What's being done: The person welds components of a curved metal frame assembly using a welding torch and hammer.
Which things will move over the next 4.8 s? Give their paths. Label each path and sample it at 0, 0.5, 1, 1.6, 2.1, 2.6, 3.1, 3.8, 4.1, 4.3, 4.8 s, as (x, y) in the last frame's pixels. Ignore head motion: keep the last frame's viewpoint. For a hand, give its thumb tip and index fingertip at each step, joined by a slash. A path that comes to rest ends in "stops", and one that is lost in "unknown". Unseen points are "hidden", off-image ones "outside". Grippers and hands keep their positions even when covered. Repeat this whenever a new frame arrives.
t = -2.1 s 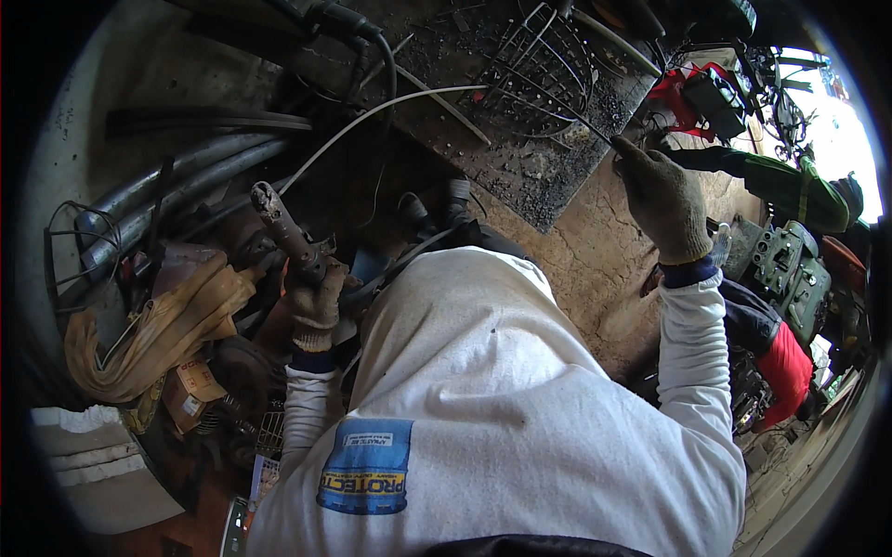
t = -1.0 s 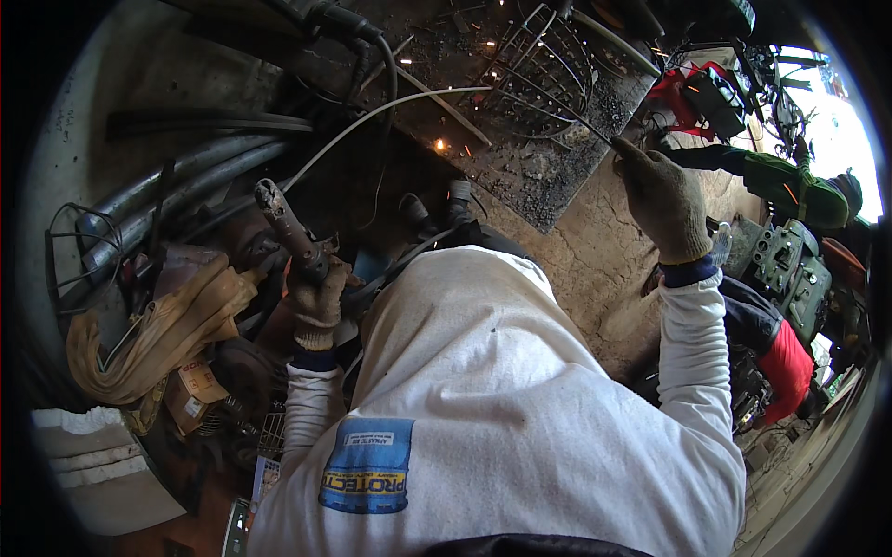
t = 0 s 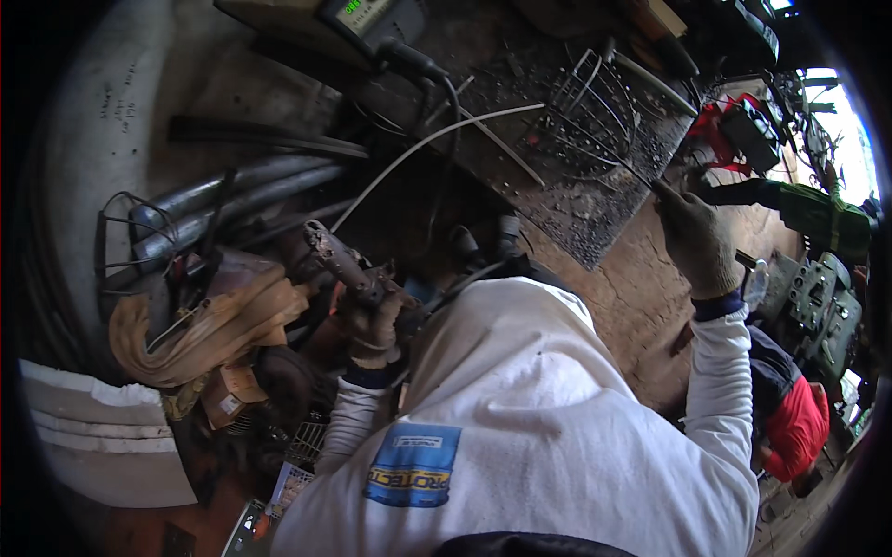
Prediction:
welding electrode holder: (344, 265) (336, 256) (331, 236) (296, 290) stops
light grey welding electrode: (429, 138) (426, 113) (362, 66) (265, 131) (270, 141) (268, 147) (268, 145) stops
thin dark metal rod: (602, 145) (628, 152) (375, 224) (428, 277) stops
left hand: (397, 295)/(391, 283) (399, 287)/(394, 267) (405, 262)/(389, 230) (378, 276)/(355, 255) (386, 284)/(364, 265) (386, 287)/(364, 266) (375, 284)/(358, 265) stops
right hand: (664, 206)/(655, 183) (684, 226)/(676, 203) (462, 253)/(446, 234) outside outside outside outside stops

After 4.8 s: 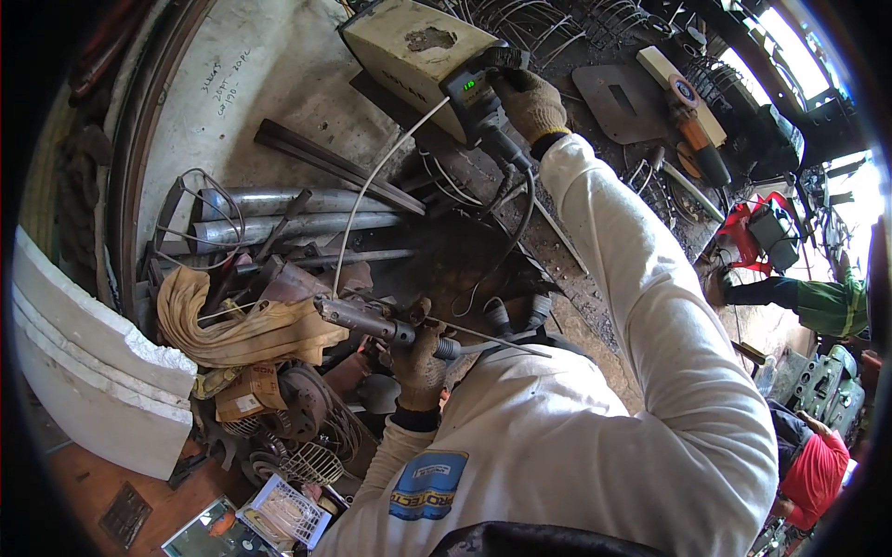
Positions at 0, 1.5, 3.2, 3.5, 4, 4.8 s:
welding electrode holder: (364, 320) (396, 307) (400, 326) (407, 323) (407, 320) (416, 315)
light grey welding electrode: (371, 178) (491, 171) (487, 221) (496, 229) (497, 233) (505, 239)
thin dark metal rod: (481, 336) (650, 259) (636, 247) stops
left hand: (430, 325)/(421, 305) (456, 330)/(444, 305) (448, 348)/(438, 328) (450, 351)/(444, 333) stops
right hand: (492, 78)/(499, 76) (694, 322)/(693, 301) (678, 301)/(674, 279) stops

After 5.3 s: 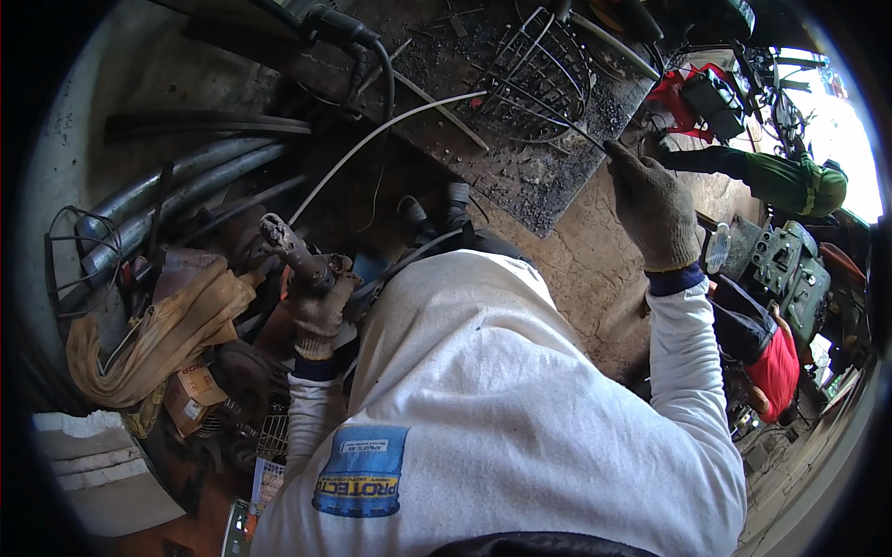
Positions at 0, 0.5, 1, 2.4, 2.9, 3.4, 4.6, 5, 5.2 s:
welding electrode holder: (295, 252) (300, 250) (301, 247) (297, 242) (297, 239) (295, 230) (295, 220) (297, 254) (287, 254)
light grey welding electrode: (376, 132) (381, 131) (382, 129) (378, 124) (378, 123) (379, 113) (380, 106) (377, 128) (366, 121)
left hand: (350, 278)/(340, 261) (350, 279)/(335, 254) (355, 278)/(344, 263) (349, 274)/(341, 260) (350, 273)/(342, 260) (345, 265)/(339, 255) (340, 258)/(337, 248) (349, 273)/(341, 266) (346, 277)/(333, 266)

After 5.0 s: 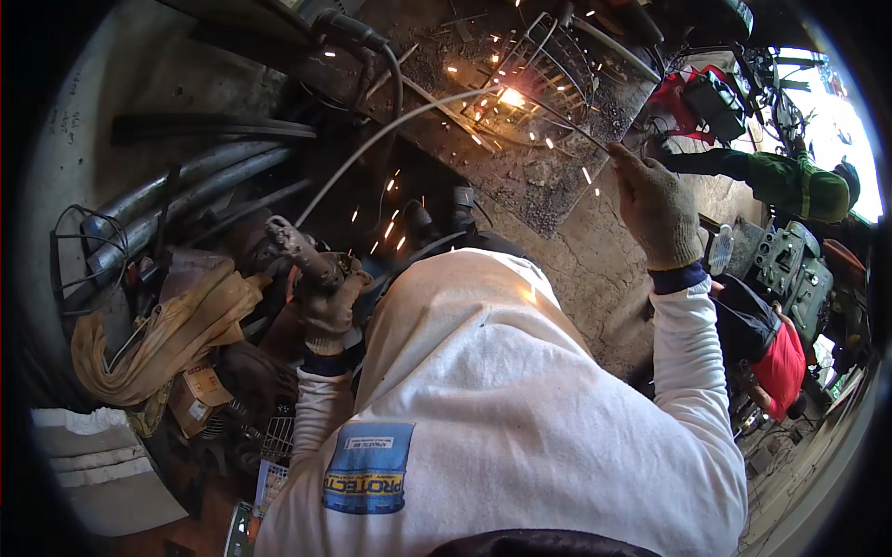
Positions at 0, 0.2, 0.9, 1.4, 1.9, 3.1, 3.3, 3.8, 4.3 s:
welding electrode holder: (305, 255) (295, 255) (305, 241) stops
light grey welding electrode: (385, 131) (374, 125) (386, 125) (387, 124) (383, 124) (387, 121) (385, 123) (337, 161) (387, 120)

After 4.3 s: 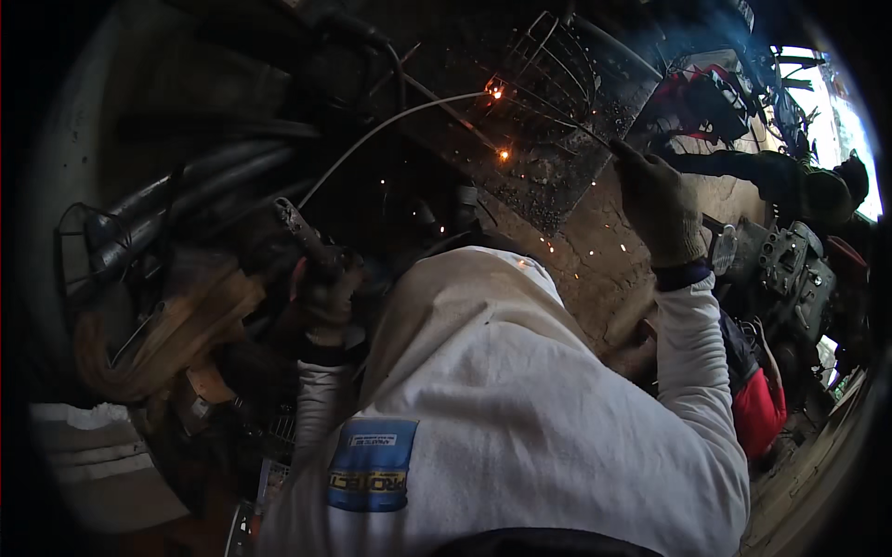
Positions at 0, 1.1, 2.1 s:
thin dark metal rod: (556, 110) (577, 123) (555, 108)

